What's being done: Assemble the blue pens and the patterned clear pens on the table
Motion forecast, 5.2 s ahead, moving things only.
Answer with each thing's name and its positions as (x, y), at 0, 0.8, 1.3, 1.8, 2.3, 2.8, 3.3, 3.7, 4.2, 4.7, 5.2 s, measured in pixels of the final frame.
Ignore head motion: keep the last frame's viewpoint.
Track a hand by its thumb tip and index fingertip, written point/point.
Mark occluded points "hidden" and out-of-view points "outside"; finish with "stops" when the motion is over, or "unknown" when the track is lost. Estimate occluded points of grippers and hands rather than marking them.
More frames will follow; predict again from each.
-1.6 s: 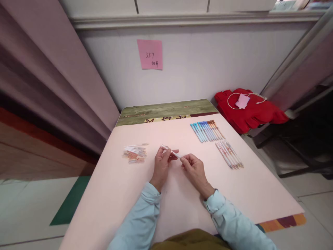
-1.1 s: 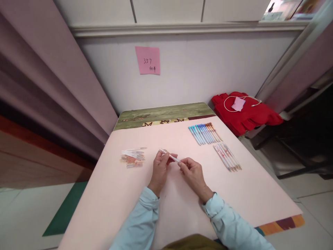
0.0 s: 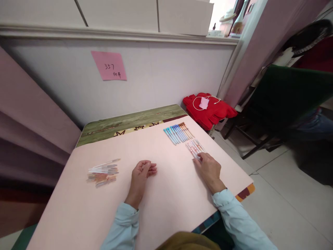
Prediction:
patterned clear pen barrel: hidden hidden (102, 190) (106, 192) (123, 164) (129, 159) (125, 157) (129, 157) (138, 157) stops
white pen refill with tip: hidden hidden (104, 176) (128, 164) (147, 159) (151, 155) (146, 159) (146, 158) (148, 158) hidden hidden
left hand: (150, 163)/(150, 163) (88, 197)/(87, 198) (100, 196)/(102, 189) (102, 196)/(103, 195) (122, 165)/(122, 164) (126, 157)/(124, 154) (124, 155)/(123, 153) (129, 155)/(127, 153) (136, 156)/(137, 156) stops
right hand: (198, 159)/(199, 157) (148, 168)/(151, 169) (114, 179)/(115, 177) (130, 170)/(134, 169) (151, 167)/(153, 165) (157, 160)/(157, 160) (155, 161)/(154, 161) (155, 162)/(155, 159) (155, 161)/(156, 159) (154, 161)/(154, 157) (155, 159)/(156, 167)

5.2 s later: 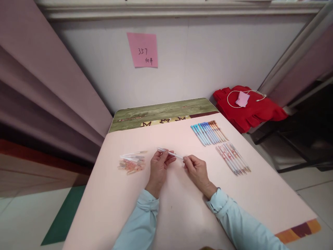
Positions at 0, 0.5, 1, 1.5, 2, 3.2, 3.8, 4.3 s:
patterned clear pen barrel: (169, 153) (171, 155) (170, 154) (170, 154) (170, 155) (172, 156) (173, 159) (220, 157)
left hand: (168, 152)/(168, 152) (169, 152)/(169, 153) (168, 152)/(168, 153) (168, 152)/(168, 153) (168, 152)/(168, 153) (171, 154)/(170, 155) (174, 155)/(170, 158) (174, 159)/(170, 158)
right hand: (185, 158)/(185, 166) (186, 158)/(185, 171) (185, 160)/(184, 168) (184, 160)/(182, 166) (181, 162)/(182, 159) (180, 163)/(181, 165) (181, 166)/(181, 165) (226, 166)/(230, 167)

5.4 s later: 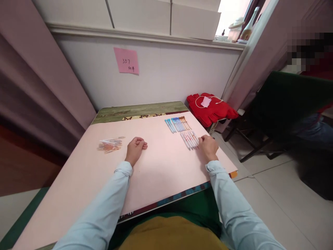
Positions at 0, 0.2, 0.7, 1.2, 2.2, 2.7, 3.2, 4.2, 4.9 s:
patterned clear pen barrel: hidden hidden hidden hidden hidden hidden (105, 155) (113, 140) (130, 135)
white pen refill with tip: hidden hidden hidden hidden (137, 142) (142, 142) (142, 141) (139, 143) (149, 137)
left hand: (145, 141)/(144, 141) (145, 141)/(143, 142) (139, 145)/(137, 144) (81, 154)/(80, 156) (96, 153)/(103, 147) (100, 157)/(102, 150) (103, 158)/(104, 158) (111, 141)/(111, 142) (130, 135)/(130, 135)
right hand: (200, 139)/(201, 140) (201, 140)/(201, 141) (186, 130)/(188, 132) (125, 141)/(124, 143) (142, 147)/(144, 147) (145, 147)/(146, 146) (145, 146)/(146, 146) (143, 147)/(144, 147) (156, 139)/(156, 140)

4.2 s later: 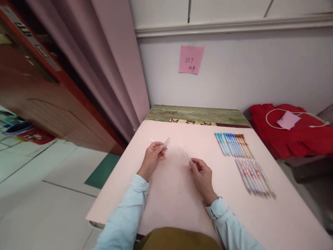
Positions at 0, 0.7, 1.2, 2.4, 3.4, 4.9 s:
patterned clear pen barrel: (164, 144) (180, 143) (181, 144) (187, 147) (187, 147) (193, 152)
white pen refill with tip: (187, 154) (199, 151) (196, 152) hidden hidden hidden
left hand: (163, 146)/(162, 145) (180, 144)/(180, 143) (181, 144)/(182, 143) (187, 147)/(187, 147) (187, 147)/(188, 147) (193, 152)/(192, 153)
right hand: (191, 162)/(191, 160) (208, 157)/(206, 158) (206, 158)/(204, 158) (195, 159)/(197, 155) (195, 159)/(197, 156) (198, 161)/(197, 160)

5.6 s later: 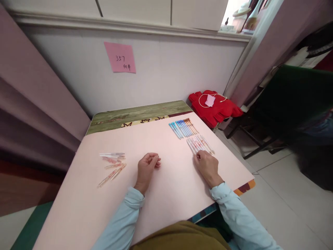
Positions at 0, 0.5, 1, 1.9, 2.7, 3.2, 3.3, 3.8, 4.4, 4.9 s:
patterned clear pen barrel: hidden hidden (113, 181) (96, 185) (93, 176) (105, 164) (107, 165) (107, 165) (138, 147) (128, 145)
white pen refill with tip: hidden hidden (115, 160) (112, 162) (137, 152) (145, 153) (145, 153) (145, 153) (151, 146) (147, 150)
left hand: (158, 156)/(157, 156) (122, 177)/(121, 174) (107, 184)/(110, 178) (101, 184)/(96, 182) (95, 174)/(98, 172) (113, 162)/(105, 168) (113, 162)/(106, 168) (107, 157)/(106, 160) (141, 147)/(141, 149) (130, 143)/(132, 146)
right hand: (197, 156)/(198, 157) (194, 154)/(197, 154) (128, 158)/(128, 160) (124, 162)/(124, 162) (142, 159)/(144, 158) (150, 163)/(150, 160) (149, 163)/(150, 160) (149, 163)/(149, 161) (157, 153)/(156, 153) (156, 154)/(155, 155)

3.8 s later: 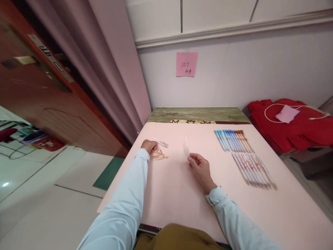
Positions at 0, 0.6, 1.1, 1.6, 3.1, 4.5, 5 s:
patterned clear pen barrel: (156, 146) (182, 140) (175, 136) (176, 135) (186, 140) (187, 141) (188, 143)
white pen refill with tip: (187, 148) (194, 143) (189, 146) (189, 144) (194, 144) hidden hidden
left hand: (158, 139)/(156, 142) (185, 141)/(184, 143) (177, 135)/(177, 137) (177, 134)/(177, 136) (186, 138)/(186, 139) stops
right hand: (189, 158)/(189, 156) (198, 152)/(197, 151) (197, 153)/(195, 153) (196, 152)/(195, 152) (198, 149)/(198, 150) (198, 149)/(196, 155) (198, 150)/(195, 156)

